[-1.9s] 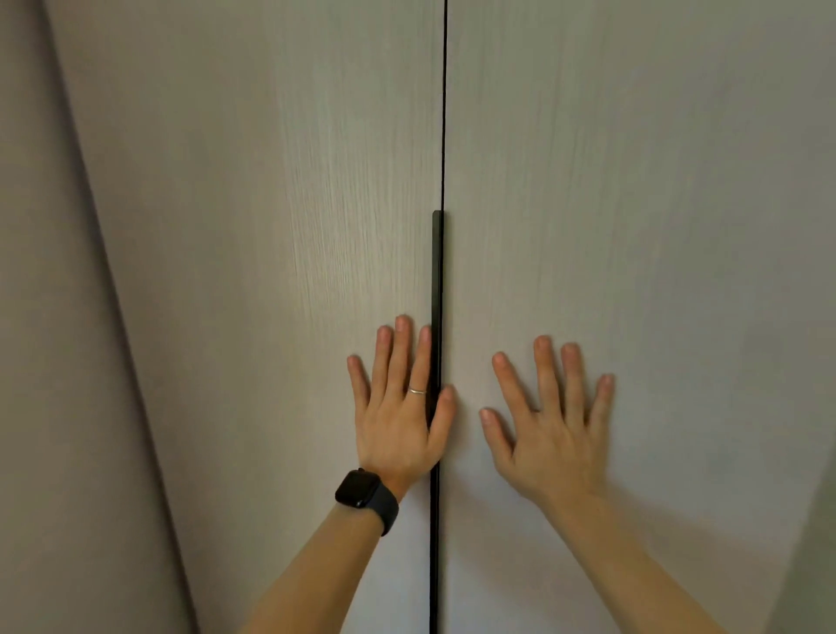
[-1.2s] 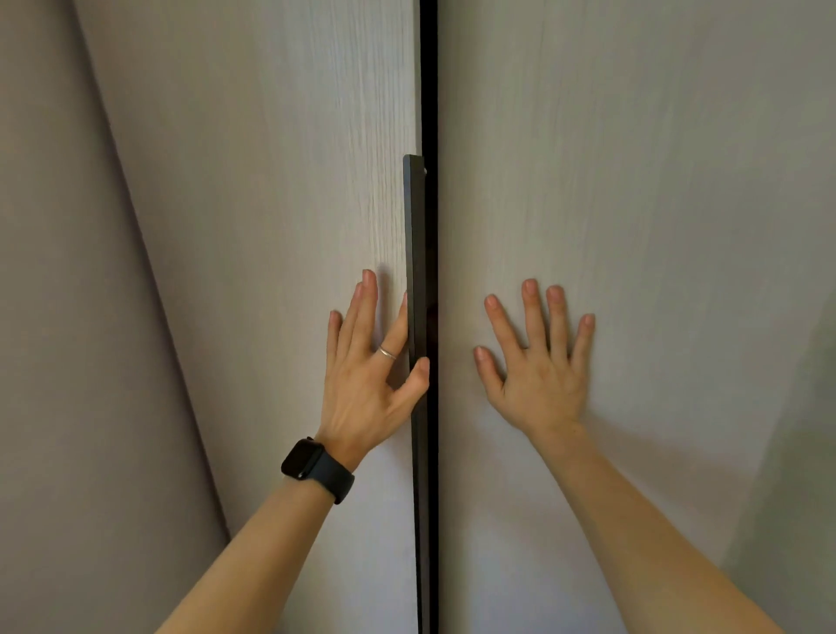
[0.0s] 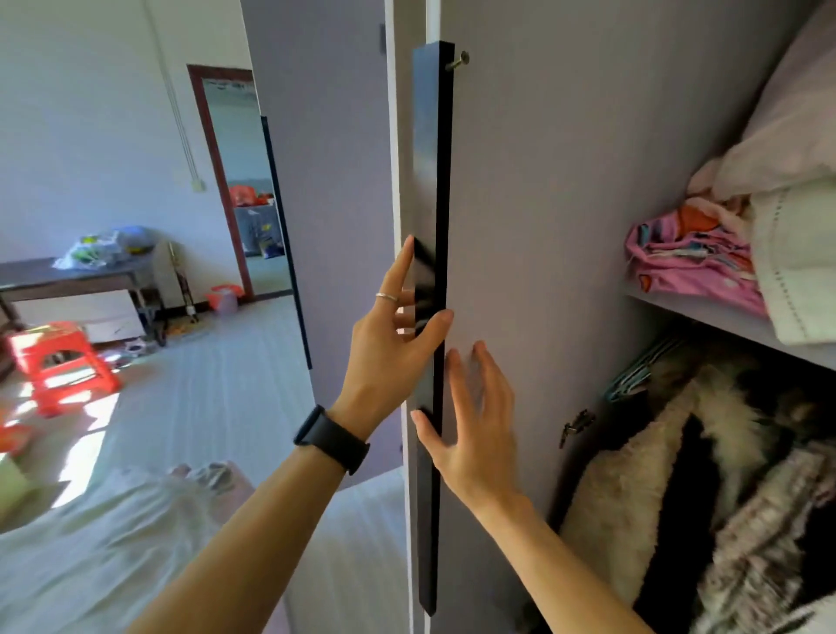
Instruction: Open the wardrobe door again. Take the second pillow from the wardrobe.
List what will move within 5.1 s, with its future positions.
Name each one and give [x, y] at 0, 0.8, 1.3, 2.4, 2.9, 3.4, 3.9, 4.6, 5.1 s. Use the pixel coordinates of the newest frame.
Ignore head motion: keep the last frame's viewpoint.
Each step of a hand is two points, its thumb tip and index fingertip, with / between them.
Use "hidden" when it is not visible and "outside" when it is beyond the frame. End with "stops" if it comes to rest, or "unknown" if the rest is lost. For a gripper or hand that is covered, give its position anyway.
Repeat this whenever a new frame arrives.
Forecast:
wardrobe door with black handle: [470, 314] [644, 215] stops
pink pillow with strawberry patch: [790, 124] [790, 124] [790, 124] [790, 124] [790, 124] [790, 124] [790, 124] [790, 124] outside
left hand: [448, 313]/[406, 241] outside outside unknown
right hand: [413, 412]/[458, 349] outside outside unknown

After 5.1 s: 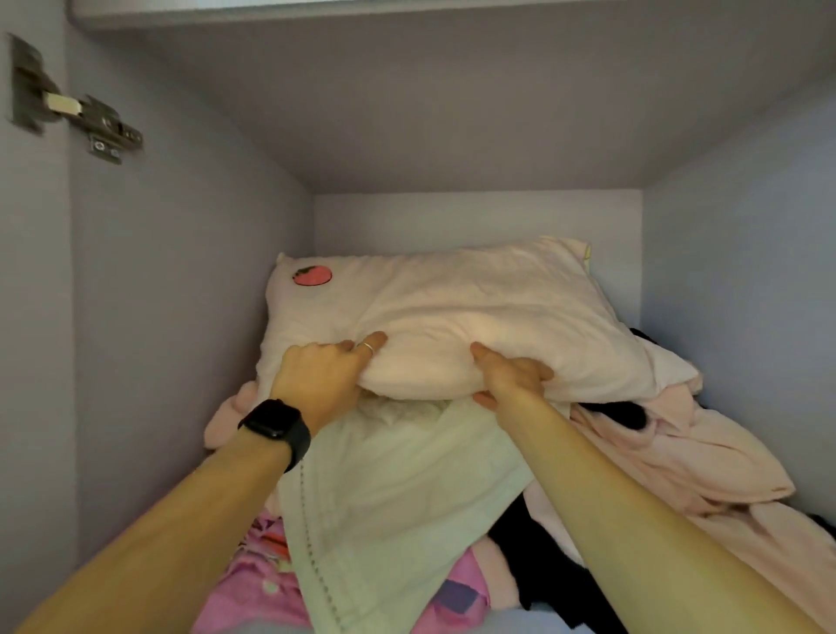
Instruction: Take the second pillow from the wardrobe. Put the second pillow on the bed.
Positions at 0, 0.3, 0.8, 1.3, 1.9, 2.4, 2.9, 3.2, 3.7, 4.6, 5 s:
pink pillow with strawberry patch: [451, 320] [484, 347] outside outside outside outside hidden hidden hidden hidden hidden
left hand: [376, 379]/[384, 324] [464, 404]/[471, 352] outside [506, 436]/[431, 388] [479, 494]/[425, 424] outside unknown
right hand: [473, 339]/[540, 372] [517, 332]/[591, 347] [732, 572]/[751, 485] [721, 541]/[741, 508] [717, 573]/[757, 509] outside outside unknown

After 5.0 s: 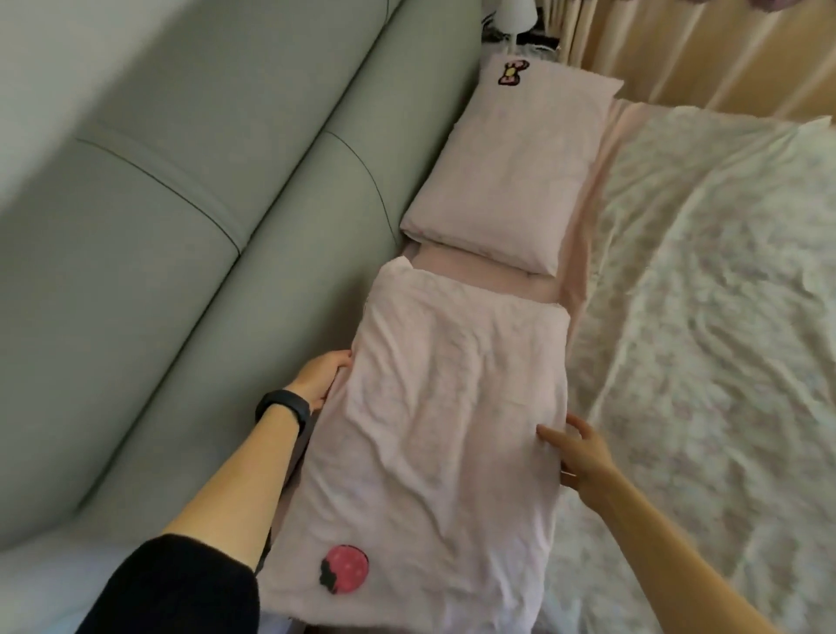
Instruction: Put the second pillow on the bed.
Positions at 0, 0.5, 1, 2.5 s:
pink pillow with strawberry patch: [438, 451] [409, 377] [411, 369] [396, 383]
left hand: [355, 363]/[366, 361] [347, 336]/[340, 324] [408, 395]/[391, 372] [379, 470]/[352, 442]
right hand: [536, 431]/[552, 417] [503, 407]/[521, 387] [430, 383]/[441, 348] [413, 486]/[420, 433]

